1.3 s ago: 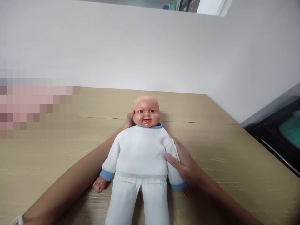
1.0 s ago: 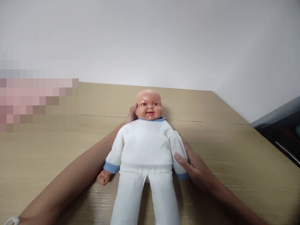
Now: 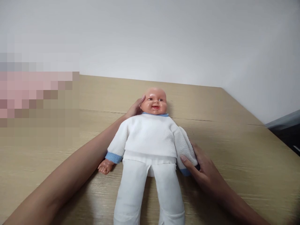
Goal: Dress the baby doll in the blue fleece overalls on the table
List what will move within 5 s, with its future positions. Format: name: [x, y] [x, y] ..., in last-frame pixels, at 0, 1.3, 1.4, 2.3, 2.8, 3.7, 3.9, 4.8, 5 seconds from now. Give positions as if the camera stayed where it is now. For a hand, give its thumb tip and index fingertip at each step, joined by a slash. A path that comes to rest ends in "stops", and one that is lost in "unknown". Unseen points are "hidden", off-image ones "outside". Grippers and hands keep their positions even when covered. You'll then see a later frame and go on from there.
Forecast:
left hand: [145, 95]/[157, 100] [147, 96]/[158, 102] [147, 96]/[158, 102] [148, 97]/[161, 104] [148, 97]/[161, 105] [147, 97]/[158, 105] [148, 97]/[158, 104] [144, 97]/[150, 97] [140, 99]/[145, 99]

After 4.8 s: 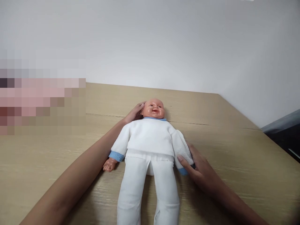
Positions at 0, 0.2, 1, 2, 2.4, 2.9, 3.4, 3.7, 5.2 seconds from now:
baby doll in white outfit: [150, 146] [149, 145] [149, 146] [150, 140] [150, 134] [150, 135] [150, 134] stops
left hand: [145, 102]/[150, 102] [141, 104]/[146, 104] [123, 161]/[124, 143] outside/[123, 200] outside/[128, 187] outside/[124, 187] outside/[126, 187] outside/[124, 186] outside
right hand: [178, 154]/[178, 143] [179, 153]/[179, 143] [177, 213]/[181, 176] outside/[175, 203] outside/[173, 195] outside/[179, 194] outside/[179, 196] outside/[177, 197] unknown

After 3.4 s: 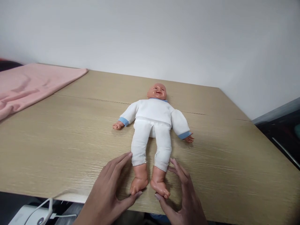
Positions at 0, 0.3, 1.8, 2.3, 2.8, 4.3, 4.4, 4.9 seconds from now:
blue fleece overalls: [172, 221] [172, 221] [172, 221] outside outside [155, 169] stops
left hand: [137, 187]/[133, 155] [138, 186]/[131, 155] [152, 217]/[155, 195] outside unknown

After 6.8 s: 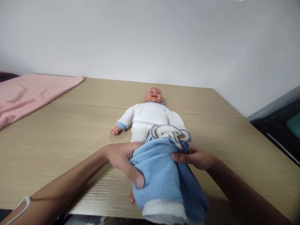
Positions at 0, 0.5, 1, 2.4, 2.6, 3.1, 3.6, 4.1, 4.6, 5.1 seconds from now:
blue fleece overalls: [166, 172] [170, 160] [166, 154] [141, 199] [140, 196] [142, 187] [156, 175] [155, 175] [159, 177] [162, 171]
left hand: [140, 188]/[152, 171] [153, 152]/[157, 157] [149, 141]/[161, 141] [128, 197]/[131, 181] [130, 193]/[132, 175] [130, 182]/[130, 166] [129, 164]/[134, 162] [121, 161]/[128, 144] [163, 166]/[163, 158] [152, 170]/[152, 161]
right hand: [172, 157]/[160, 152] [177, 157]/[160, 151] [174, 187]/[158, 160] [145, 196]/[148, 184] [146, 194]/[143, 178] [153, 189]/[142, 161] [146, 169]/[141, 155] [156, 160]/[155, 154] [165, 168]/[160, 158] [167, 147]/[157, 146]

